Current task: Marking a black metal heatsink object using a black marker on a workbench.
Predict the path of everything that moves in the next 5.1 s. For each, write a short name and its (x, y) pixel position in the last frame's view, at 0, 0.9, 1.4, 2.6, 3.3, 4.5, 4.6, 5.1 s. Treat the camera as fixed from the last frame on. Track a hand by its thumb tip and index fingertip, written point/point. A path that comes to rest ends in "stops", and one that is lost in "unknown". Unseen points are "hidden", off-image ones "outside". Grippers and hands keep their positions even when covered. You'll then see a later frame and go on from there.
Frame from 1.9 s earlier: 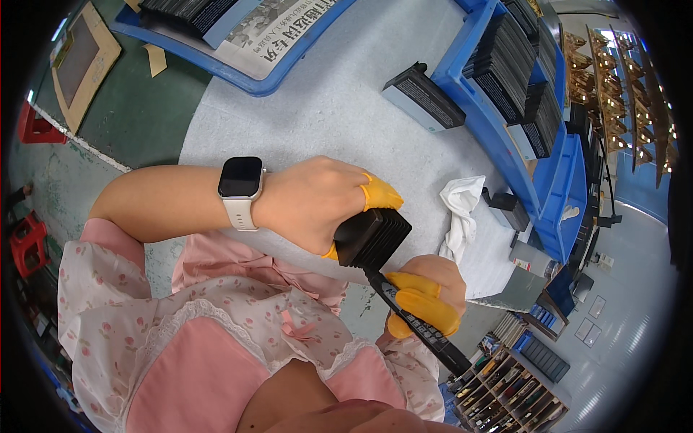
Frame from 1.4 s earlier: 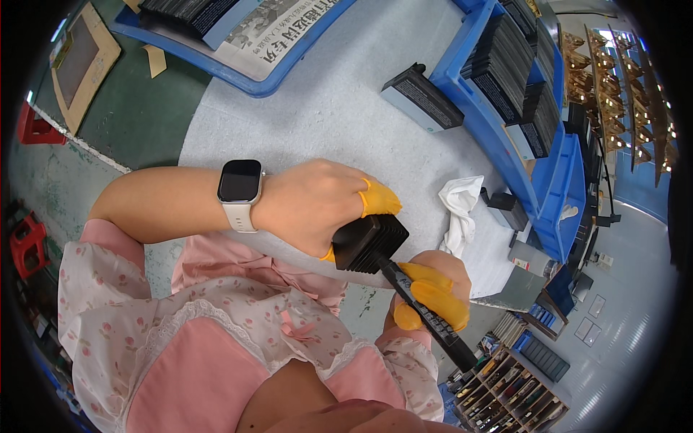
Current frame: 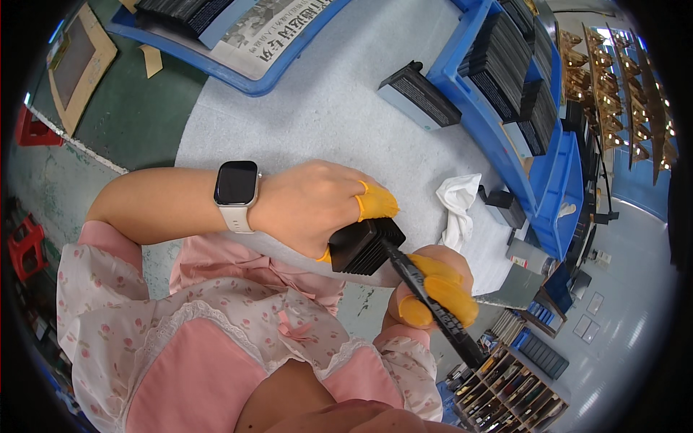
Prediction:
stack of thin black plates: (366, 246) (355, 209) (353, 206) (354, 186) (346, 185) (348, 190) stops
black marker: (435, 305) (412, 209) (410, 204) (414, 185) (404, 179) (406, 185) (409, 184) (412, 184)
left hand: (348, 244)/(387, 209) (351, 245)/(384, 187) (351, 243)/(399, 170) (352, 234)/(386, 146) (327, 213)/(366, 146) (330, 200)/(364, 154) (330, 201)/(364, 155) unknown
right hand: (403, 299)/(436, 265) (342, 247)/(392, 198) (331, 233)/(399, 197) (341, 228)/(404, 168) (328, 228)/(386, 160) (333, 236)/(378, 170) (334, 235)/(385, 171) (336, 233)/(385, 164)

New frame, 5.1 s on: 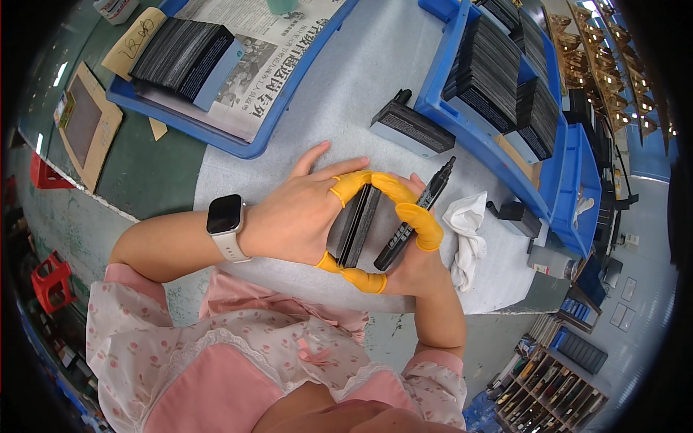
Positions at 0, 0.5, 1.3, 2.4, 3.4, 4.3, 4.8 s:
stack of thin black plates: (356, 226) (359, 226) (360, 227) (360, 226) (365, 228) (368, 236) (364, 236)
black marker: (414, 215) (416, 217) (418, 216) (418, 216) (455, 232) stops
right hand: (347, 268)/(382, 201) (349, 269)/(385, 206) (353, 271)/(386, 208) (354, 269)/(389, 204) (379, 272)/(446, 212) (430, 228)/(443, 203) (427, 224)/(435, 201)

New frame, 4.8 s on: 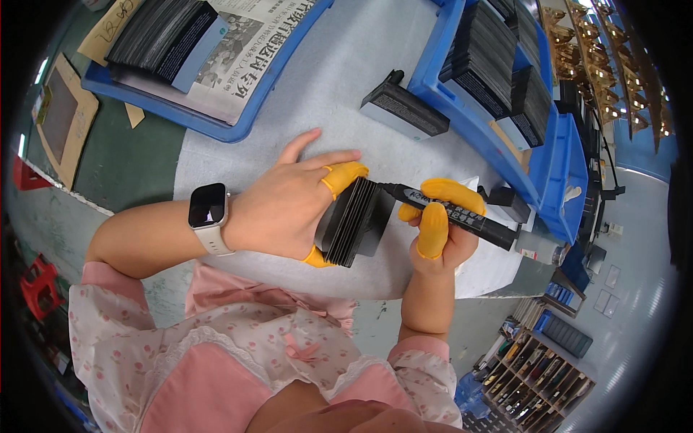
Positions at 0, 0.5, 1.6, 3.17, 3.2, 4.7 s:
black marker: (448, 213) (443, 216) (428, 261) (419, 216) (419, 217) (441, 215)
right hand: (421, 211)/(429, 186) (414, 211)/(419, 186) (373, 252)/(389, 235) (356, 263)/(400, 197) (358, 262)/(400, 198) (406, 207)/(418, 187)

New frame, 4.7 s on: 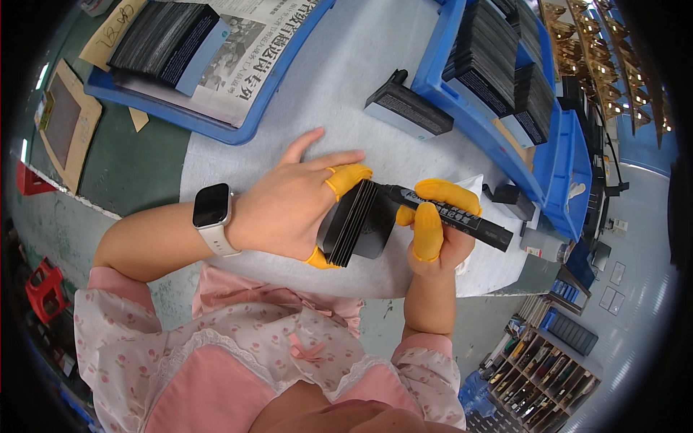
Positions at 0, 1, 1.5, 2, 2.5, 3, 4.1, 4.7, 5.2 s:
black marker: (446, 214) (444, 222) (444, 231) (437, 251) (429, 269) (416, 288) (408, 301) (408, 300) (420, 288)
right hand: (411, 207)/(423, 187) (404, 212)/(416, 192) (402, 221)/(414, 205) (385, 252)/(407, 219) (366, 284)/(401, 238) (364, 294)/(390, 265) (354, 306)/(378, 280) (357, 308)/(378, 282) (364, 284)/(395, 263)

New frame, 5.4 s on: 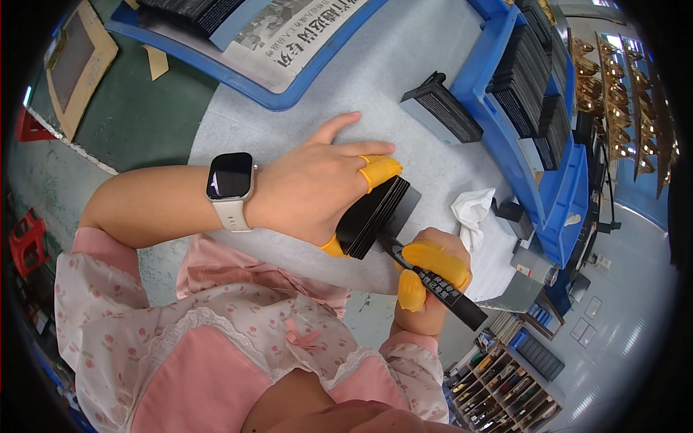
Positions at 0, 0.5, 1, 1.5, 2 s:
black marker: (433, 283) (446, 272) (456, 267) (456, 265) (451, 276)
left hand: (347, 236)/(391, 179) (343, 228)/(391, 177) (338, 234)/(389, 189) (340, 237)/(389, 195) (341, 235)/(386, 196)
right hand: (388, 268)/(410, 255) (403, 263)/(418, 242) (418, 260)/(435, 239) (425, 258)/(441, 237) (407, 274)/(430, 242)

